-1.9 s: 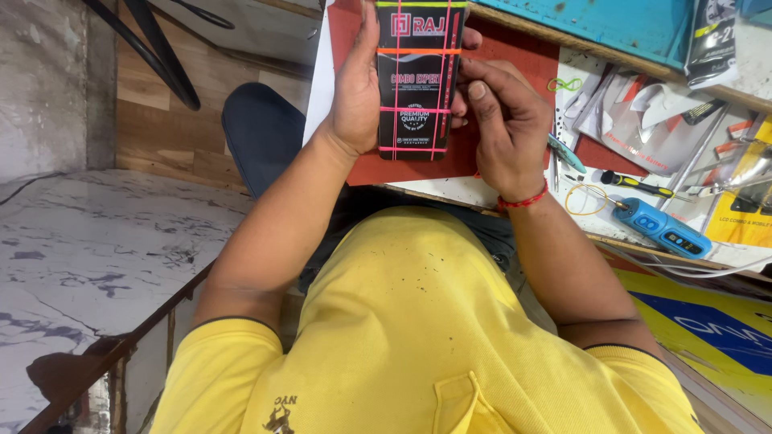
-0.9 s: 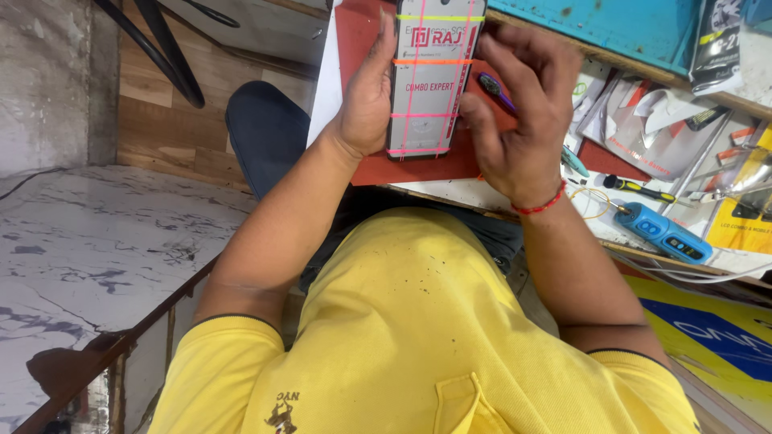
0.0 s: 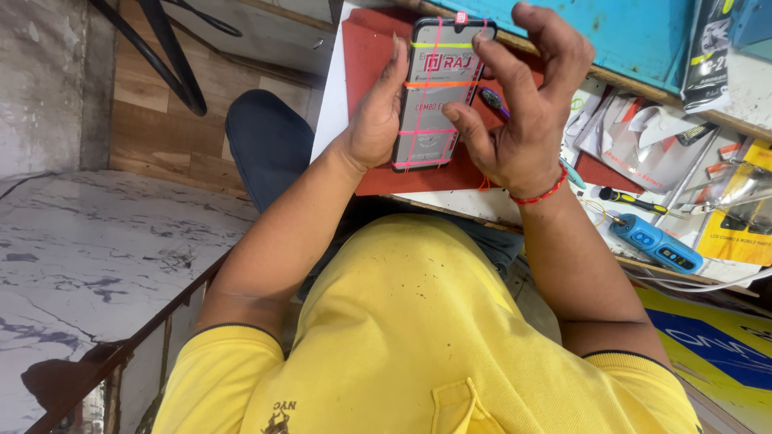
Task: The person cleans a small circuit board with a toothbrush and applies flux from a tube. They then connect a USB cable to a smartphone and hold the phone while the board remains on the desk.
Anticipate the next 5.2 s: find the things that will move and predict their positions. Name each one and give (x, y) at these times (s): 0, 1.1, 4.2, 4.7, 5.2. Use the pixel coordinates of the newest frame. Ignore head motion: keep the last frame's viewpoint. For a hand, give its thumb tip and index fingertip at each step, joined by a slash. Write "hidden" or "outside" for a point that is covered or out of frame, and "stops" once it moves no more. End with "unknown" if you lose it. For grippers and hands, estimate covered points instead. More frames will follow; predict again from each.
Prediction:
smartphone wrapped in rubber bands: (439, 93) (425, 77) hidden hidden hidden
purple and teal toothbrush: (497, 104) (497, 104) (497, 104) (497, 104) (525, 98)
left hand: (392, 43)/(467, 47) (367, 23)/(462, 37) unknown
right hand: (440, 106)/(482, 41) (437, 193)/(454, 153) (459, 210)/(477, 194) (459, 203)/(477, 188) (505, 148)/(519, 122)

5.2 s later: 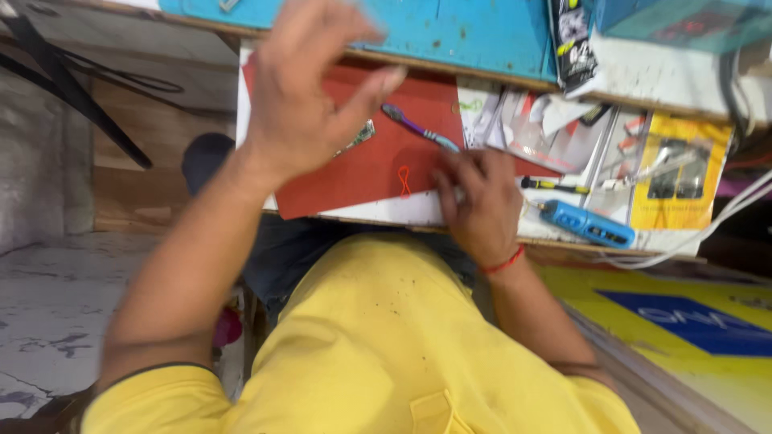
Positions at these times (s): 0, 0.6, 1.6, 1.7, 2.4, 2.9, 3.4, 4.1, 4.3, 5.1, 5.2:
purple and teal toothbrush: (437, 139) (385, 146) (378, 152) (390, 118) (389, 137) (357, 121) (395, 115) (376, 133) (386, 123) (373, 154) (363, 128)
small circuit board: (358, 136) (351, 117) (359, 123) (356, 114) (362, 122) (355, 119) (359, 118) (358, 120) (355, 123) (363, 127) (362, 124)
right hand: (438, 178)/(443, 156) (420, 182)/(393, 141) (417, 172)/(383, 136) (422, 172)/(388, 136) (424, 168)/(393, 137) (396, 176)/(366, 139) (422, 170)/(392, 134) (418, 179)/(381, 144) (419, 176)/(385, 139) (409, 175)/(373, 134) (409, 176)/(372, 137)

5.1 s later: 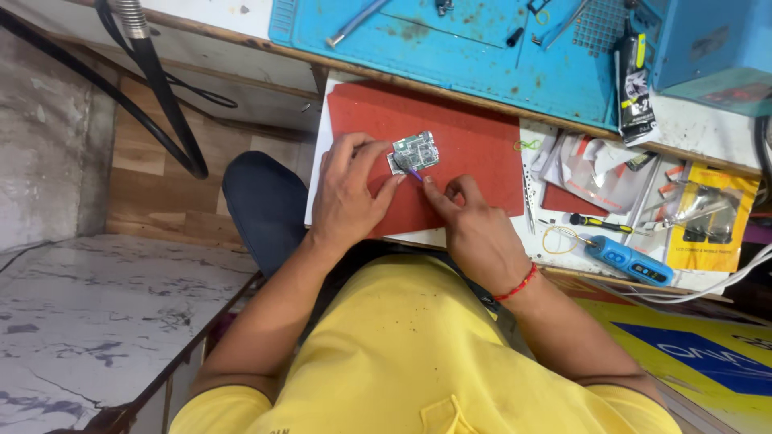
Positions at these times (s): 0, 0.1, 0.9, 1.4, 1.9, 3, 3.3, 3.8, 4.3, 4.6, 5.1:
purple and teal toothbrush: (420, 178) (411, 153) (418, 173) (413, 176) (420, 156) (433, 161) (417, 158) (439, 161) (444, 149) (432, 149) (416, 172)
left hand: (399, 176)/(388, 138) (399, 178)/(388, 139) (401, 178)/(391, 149) (398, 176)/(389, 145) (398, 175)/(387, 142) (392, 174)/(389, 153) (387, 166)/(371, 175) (394, 174)/(378, 141) (397, 184)/(389, 153) (398, 182)/(385, 150) (399, 187)/(383, 160)
right hand: (452, 200)/(420, 160) (451, 200)/(418, 162) (460, 198)/(431, 163) (459, 203)/(429, 166) (454, 193)/(422, 157) (459, 203)/(434, 171) (450, 207)/(423, 173) (455, 196)/(432, 161) (468, 199)/(442, 163) (461, 199)/(437, 164) (465, 200)/(432, 159)

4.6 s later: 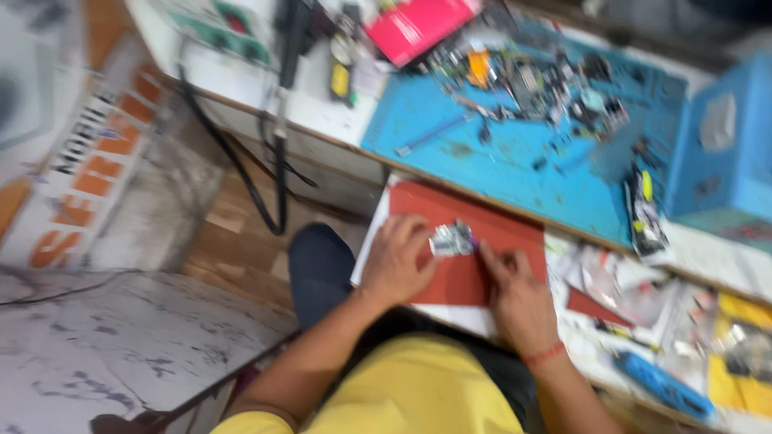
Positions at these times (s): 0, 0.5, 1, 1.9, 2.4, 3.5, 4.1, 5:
purple and teal toothbrush: (475, 244) (458, 271) (453, 274) (454, 270) (453, 262) (461, 265) (498, 252) (543, 259)
right hand: (495, 292)/(477, 257) (500, 294)/(474, 253) (496, 296)/(470, 255) (503, 297)/(479, 258) (498, 290)/(471, 255) (503, 288)/(477, 257) (501, 288)/(482, 253) (570, 239)/(580, 222)

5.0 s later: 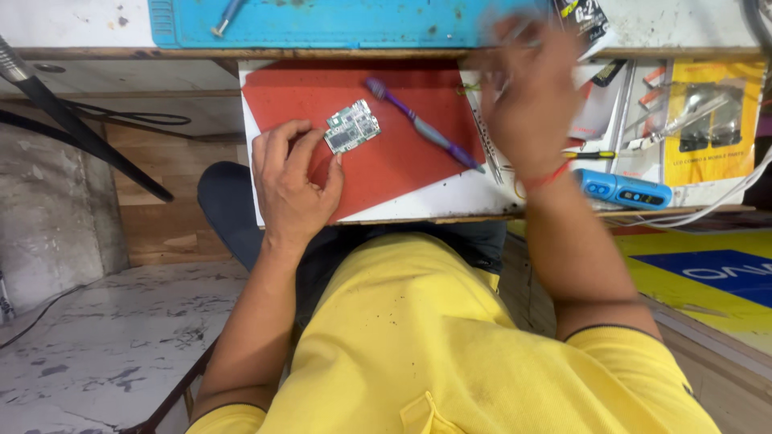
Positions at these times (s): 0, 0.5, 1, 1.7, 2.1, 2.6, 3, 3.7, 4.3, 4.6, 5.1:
purple and teal toothbrush: (423, 125) (423, 125) (423, 125) (423, 125) (423, 125) (423, 125) (423, 125) (363, 148) (305, 133) (299, 153) (336, 133)
black and yellow flux tube: (584, 22) (431, 57) (328, 179) (331, 194) (328, 196) (352, 182) (545, 17) (510, 3) outside stops
small black tube cap: outside outside (411, 48) (394, 155) (393, 158) (348, 121) hidden hidden hidden hidden hidden
left hand: (335, 160)/(321, 132) (374, 150)/(359, 114) (344, 174)/(343, 149) (366, 198)/(351, 143) (367, 199)/(352, 144) (367, 169)/(372, 138) (394, 192)/(401, 189) (352, 153)/(331, 128) (351, 155)/(325, 120) (350, 154)/(321, 118) (349, 154)/(334, 128)
right hand: (481, 67)/(484, 36) (422, 86)/(444, 26) unknown

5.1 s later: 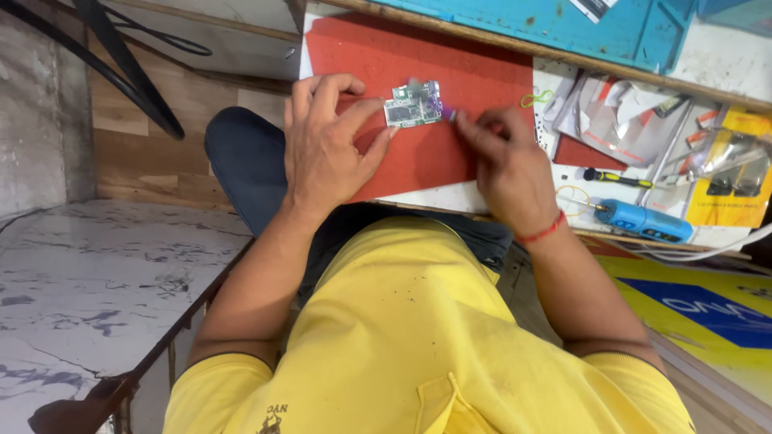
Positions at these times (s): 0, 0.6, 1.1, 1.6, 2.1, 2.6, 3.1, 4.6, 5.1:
purple and teal toothbrush: (449, 115) (432, 140) (408, 130) (430, 148) (438, 117) (459, 111) (434, 133) (456, 122) (449, 126)
left hand: (388, 132)/(380, 102) (387, 132)/(381, 102) outside outside/(625, 371) (422, 140)/(390, 72) (393, 130)/(379, 92) (397, 134)/(380, 104) (395, 131)/(376, 90) (380, 134)/(375, 93)
right hand: (485, 161)/(451, 126) (456, 167)/(432, 144) (455, 151)/(434, 126) (463, 164)/(447, 138) (462, 159)/(441, 125) (476, 157)/(450, 122) (471, 167)/(441, 132) (472, 157)/(446, 130) (458, 157)/(440, 126)

